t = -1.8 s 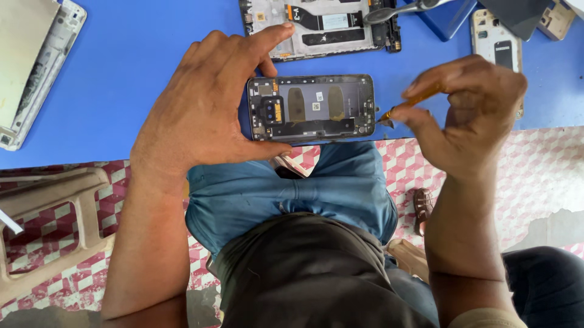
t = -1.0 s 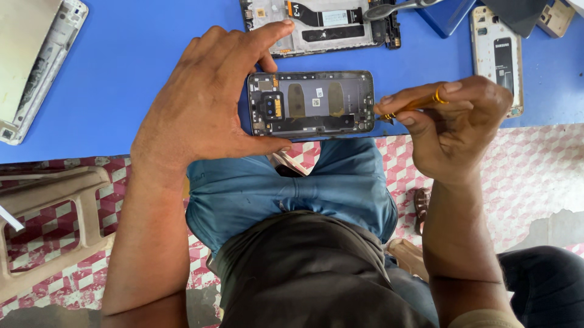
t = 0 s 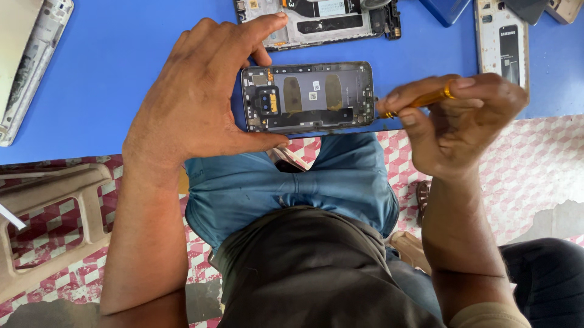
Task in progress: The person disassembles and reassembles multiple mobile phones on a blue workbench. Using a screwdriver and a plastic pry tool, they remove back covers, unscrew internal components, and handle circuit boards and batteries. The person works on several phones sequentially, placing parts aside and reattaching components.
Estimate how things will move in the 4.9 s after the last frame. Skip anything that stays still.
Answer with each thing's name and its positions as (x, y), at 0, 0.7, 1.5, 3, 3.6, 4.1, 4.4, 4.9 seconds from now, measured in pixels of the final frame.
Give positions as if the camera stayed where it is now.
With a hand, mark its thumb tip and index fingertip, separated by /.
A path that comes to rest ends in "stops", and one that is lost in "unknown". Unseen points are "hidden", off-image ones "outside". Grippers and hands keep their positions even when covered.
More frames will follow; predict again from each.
orange precision screwdriver: (420, 101) (382, 108) (404, 108) (280, 88) (253, 90) (250, 97) (252, 92) (249, 103)
left hand: (276, 145)/(280, 18) (277, 142)/(279, 19) (280, 146)/(278, 43) (267, 149)/(260, 48) (266, 143)/(251, 48) (271, 142)/(250, 56) (270, 142)/(245, 32) (270, 142)/(237, 23)
right hand: (403, 106)/(453, 81) (372, 112)/(412, 83) (383, 117)/(431, 96) (275, 99)/(300, 68) (248, 105)/(261, 72) (255, 112)/(260, 85) (256, 109)/(263, 80) (250, 119)/(248, 91)

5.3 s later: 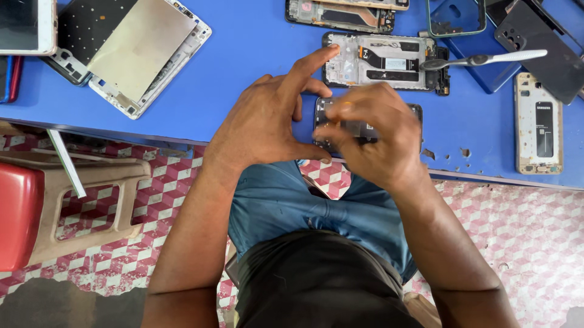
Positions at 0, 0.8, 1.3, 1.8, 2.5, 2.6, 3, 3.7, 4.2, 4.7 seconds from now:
orange precision screwdriver: (338, 115) (378, 71) (370, 78) (360, 81) (365, 82) (368, 80) (363, 77) (351, 74) (349, 79) (349, 83)
right hand: (324, 126)/(347, 113) (365, 84)/(409, 54) (353, 91)/(398, 61) (347, 97)/(384, 69) (351, 97)/(395, 70) (352, 90)/(392, 63) (351, 88)/(388, 63) (338, 99)/(382, 59) (343, 89)/(377, 59) (342, 92)/(376, 67)

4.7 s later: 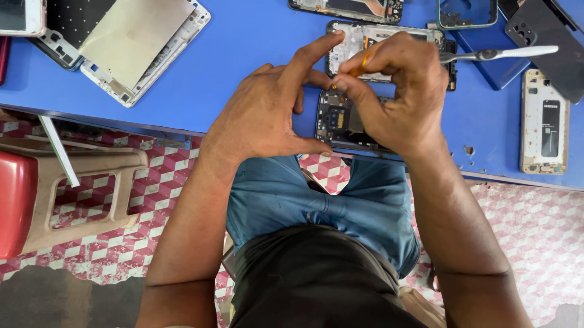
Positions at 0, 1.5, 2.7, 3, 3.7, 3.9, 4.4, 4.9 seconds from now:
orange precision screwdriver: (352, 72) (344, 75) outside hidden hidden hidden outside outside
grey metal phone back housing: (368, 120) (372, 119) (436, 42) outside outside outside outside outside
phone display frame with black flex cable: (385, 53) (385, 53) (385, 53) (385, 53) (401, 65) (418, 9) outside outside
left hand: (332, 155)/(336, 34) (342, 156)/(331, 36) (388, 48)/outside (420, 35)/outside (361, 81)/outside (388, 46)/outside outside outside
right hand: (344, 82)/(381, 56) (336, 85)/(366, 64) outside (491, 18)/outside outside outside (385, 47)/outside (389, 56)/outside

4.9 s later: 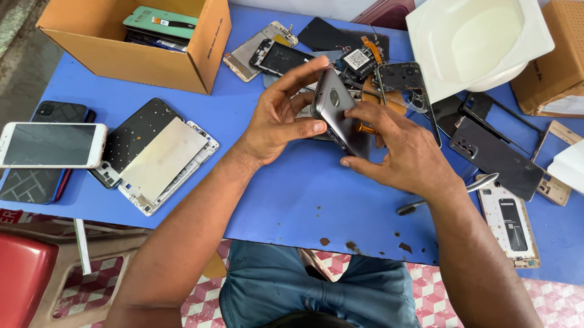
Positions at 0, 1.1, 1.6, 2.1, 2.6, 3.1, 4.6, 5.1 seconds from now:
orange precision screwdriver: (365, 128) (359, 135) (366, 133) (373, 131) (380, 128) (347, 146) hidden hidden
grey metal phone back housing: (343, 111) (332, 106) (322, 116) (313, 113) (329, 104) (318, 111) (496, 96) (493, 89)
phone display frame with black flex cable: (328, 117) (323, 111) (317, 124) (305, 125) (310, 128) (311, 124) (358, 193) (358, 193)
green hollow phone midframe: (408, 102) (408, 102) (408, 102) (408, 102) (408, 102) (408, 102) (408, 102) (406, 59)
left hand: (321, 131)/(321, 61) (314, 93)/(314, 54) (311, 95)/(308, 45) (271, 72)/(289, 37) (263, 68)/(291, 34) (290, 92)/(304, 46) (389, 140)/(404, 127) (370, 123)/(389, 112)
right hand: (343, 166)/(352, 111) (340, 164)/(341, 102) (318, 180)/(331, 103) (315, 176)/(325, 113) (351, 155)/(357, 111) (313, 177)/(332, 115) (561, 140)/(475, 124) (536, 131)/(468, 112)

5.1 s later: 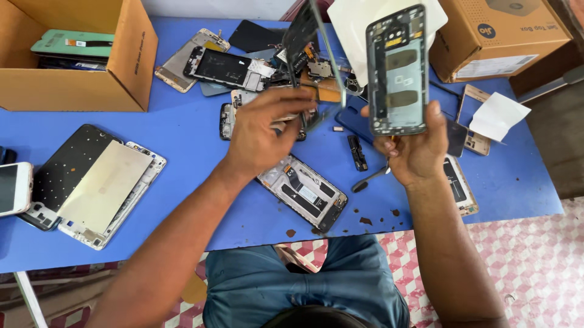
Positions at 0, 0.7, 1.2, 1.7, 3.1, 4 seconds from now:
orange precision screwdriver: hidden (354, 122) (371, 110) hidden (364, 178) hidden
grey metal phone back housing: (398, 70) (322, 90) (348, 73) (329, 118) (320, 175) (298, 98)
green hollow phone midframe: (315, 56) (306, 84) (258, 62) hidden (302, 90) (302, 90)
left hand: (299, 122)/(313, 108) (302, 125)/(295, 77) (243, 69)/(204, 38) (275, 157)/(282, 128) (236, 131)/(222, 96) (273, 122)/(258, 101)
right hand: (438, 101)/(385, 94) (321, 150)/(332, 95) (342, 121)/(353, 87) (337, 163)/(349, 127) (337, 218)/(344, 179) (319, 136)/(324, 94)

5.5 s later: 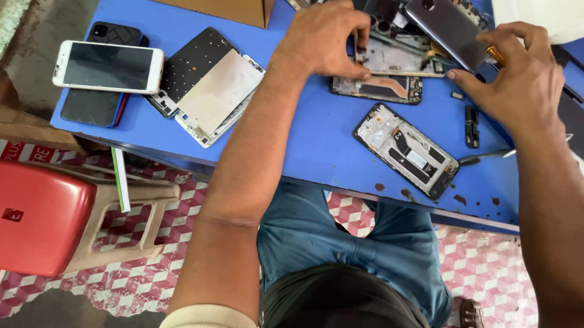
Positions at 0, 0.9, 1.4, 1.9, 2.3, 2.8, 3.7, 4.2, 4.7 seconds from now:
orange precision screwdriver: (495, 55) (489, 49) (549, 138) outside outside outside hidden hidden outside
grey metal phone back housing: (449, 30) (455, 44) (455, 44) (455, 44) (455, 44) (455, 44) (455, 44) hidden hidden
phone screen with white bezel: (398, 58) (426, 51) (403, 59) (405, 67) (421, 68) (424, 66) (453, 78) stops
dark grey flat back cover with camera holes: (569, 123) (569, 123) (569, 123) (569, 123) (577, 155) outside (469, 104) (423, 72) (428, 72)
left hand: (363, 76)/(357, 42) (388, 38)/(388, 23) (361, 53)/(373, 24) (370, 67)/(378, 31) (388, 64)/(398, 34) (394, 74)/(404, 51) (413, 87)/(438, 92) (395, 84)/(410, 63) (406, 121)/(420, 68)
right hand: (457, 78)/(483, 49) (460, 48)/(471, 39) outside (561, 205)/outside (552, 200)/(579, 167) (560, 179)/(574, 160) (527, 193)/(573, 179) outside outside

